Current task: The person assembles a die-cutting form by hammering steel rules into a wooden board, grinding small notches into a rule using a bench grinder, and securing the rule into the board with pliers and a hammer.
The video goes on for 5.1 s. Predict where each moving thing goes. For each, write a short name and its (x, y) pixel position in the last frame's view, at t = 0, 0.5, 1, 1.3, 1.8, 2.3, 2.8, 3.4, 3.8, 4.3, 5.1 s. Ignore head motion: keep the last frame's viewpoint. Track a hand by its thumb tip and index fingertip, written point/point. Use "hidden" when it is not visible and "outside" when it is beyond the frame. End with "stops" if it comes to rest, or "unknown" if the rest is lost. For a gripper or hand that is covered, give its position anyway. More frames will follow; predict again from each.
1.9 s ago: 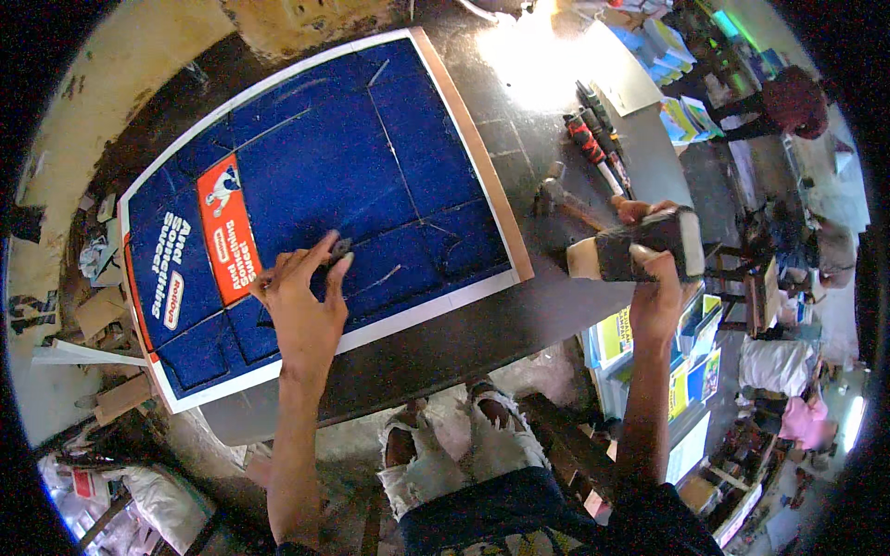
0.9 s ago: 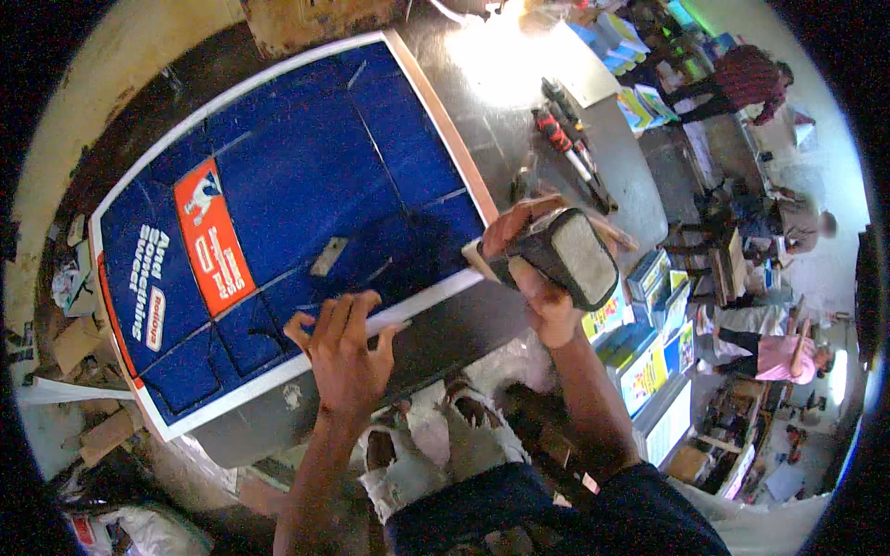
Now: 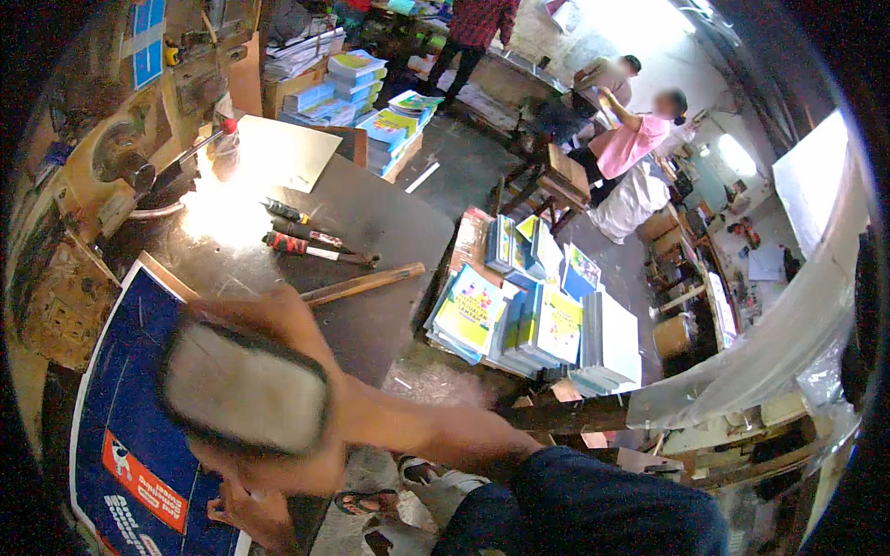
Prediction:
wooden die board with blue printed sheet: (139, 417) (176, 435) (200, 457) (218, 468) (218, 468) (218, 468) (218, 471) (201, 463) (199, 458) (206, 453) (221, 456)
black-taped block mallet: (248, 389) (257, 408) (309, 193) (352, 231) (352, 231) (352, 231) (352, 231) hidden hidden hidden hidden
black and yellow pliers: (295, 218) (295, 218) hidden hidden hidden hidden (275, 156) (304, 527) (310, 528) (309, 536) (316, 521)
left hand: (268, 473)/(236, 467) (282, 473)/(259, 466) (299, 545)/(275, 532) (361, 545)/outside (360, 478)/(356, 524) (355, 536)/(347, 547) (362, 479)/(347, 499) (360, 476)/(349, 496) (357, 477)/(348, 500) (357, 490)/(351, 510) (359, 472)/(351, 480)
right hand: (199, 410)/(204, 336) (244, 438)/(235, 391) (304, 202)/(304, 176) (314, 176)/(312, 154) (314, 180)/(314, 167) (316, 161)/(312, 156) (262, 151)/(247, 161) (274, 537)/outside (295, 549)/outside (302, 555)/outside (311, 555)/outside

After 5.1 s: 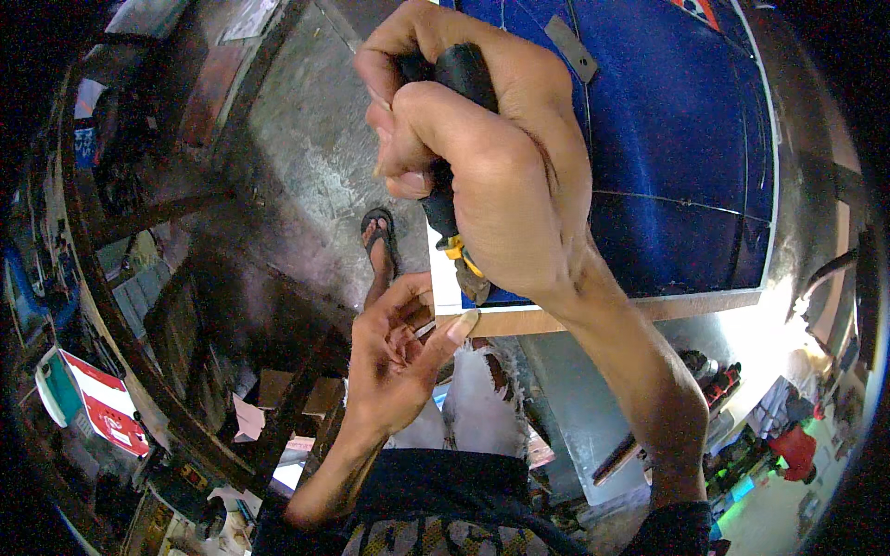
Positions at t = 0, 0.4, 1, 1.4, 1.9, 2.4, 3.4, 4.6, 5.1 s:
wooden die board with blue printed sheet: (626, 111) (654, 108) (634, 105) (625, 103) (620, 104) (610, 121) (616, 87) (710, 165) (716, 174)
black and yellow pliers: (452, 195) (470, 152) (460, 174) (436, 185) (649, 198) (632, 410) (512, 438) (722, 410) (758, 402)
left hand: (471, 324)/(459, 285) (471, 322)/(455, 284) (480, 319)/(465, 287) (481, 321)/(464, 289) (448, 296)/(427, 253) (466, 335)/(407, 249) (440, 323)/(416, 278) (617, 347)/(662, 316) (632, 348)/(689, 291)
right hand: (395, 126)/(366, 85) (445, 108)/(366, 76) (397, 86)/(354, 80) (376, 109)/(336, 115) (686, 159)/(601, 7) (659, 408)/(642, 366) (587, 402)/(532, 345) (737, 428)/(735, 416) (755, 426)/(793, 394)

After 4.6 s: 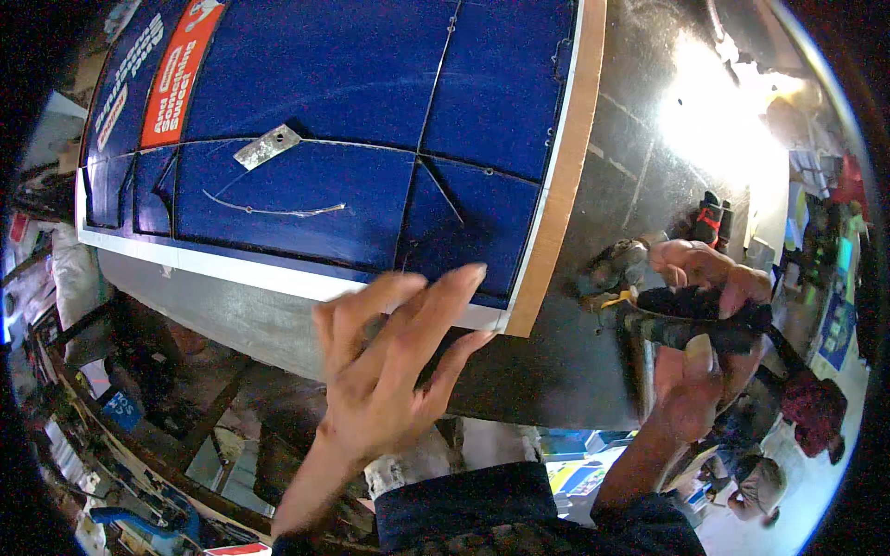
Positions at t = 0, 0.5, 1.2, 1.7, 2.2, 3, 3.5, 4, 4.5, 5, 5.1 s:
wooden die board with blue printed sheet: (334, 97) (347, 95) (313, 132) (295, 152) (268, 158) (302, 132) (317, 175) hidden hidden hidden hidden
black and yellow pliers: (674, 313) (698, 300) (590, 323) (586, 325) (577, 345) (536, 402) (464, 465) (682, 341) hidden hidden hidden
left hand: (466, 334)/(464, 278) (477, 326)/(457, 230) (462, 332)/(456, 255) (469, 333)/(476, 244) (459, 340)/(451, 280) (456, 345)/(436, 267) (377, 391)/(354, 356) (503, 467)/(421, 448) (560, 465)/(505, 410) unknown
right hand: (711, 335)/(716, 298) (717, 348)/(781, 223) (592, 408)/(707, 341) (587, 383)/(698, 399) (574, 356)/(697, 382) (566, 391)/(568, 349) (463, 472)/(455, 441) (689, 298)/(690, 291) (665, 217)/(665, 177) outside unknown

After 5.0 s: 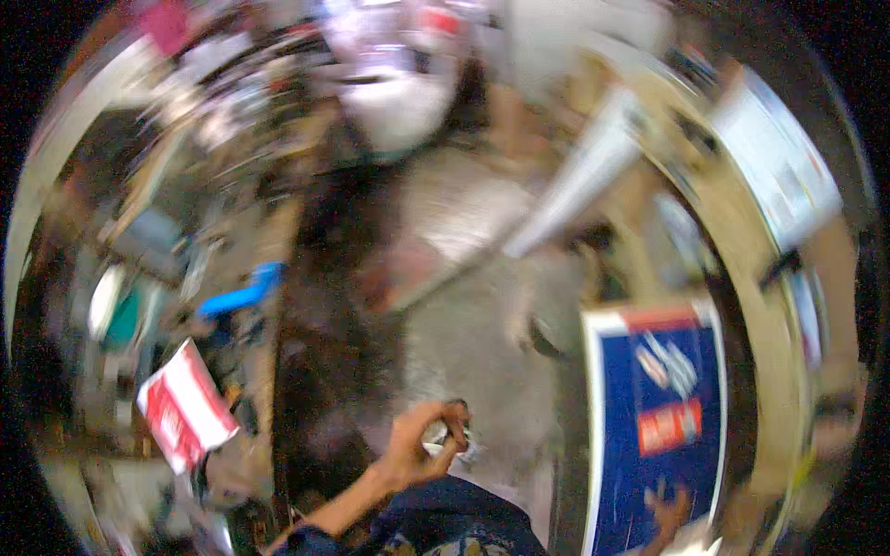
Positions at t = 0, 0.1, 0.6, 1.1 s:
left hand: (443, 439)/(451, 414) (334, 333)/(321, 314) (288, 239)/(300, 259) (239, 238)/(235, 247)
right hand: (651, 478)/(664, 482) (664, 456)/(681, 451) (498, 216)/(495, 211) (272, 100)/(271, 108)

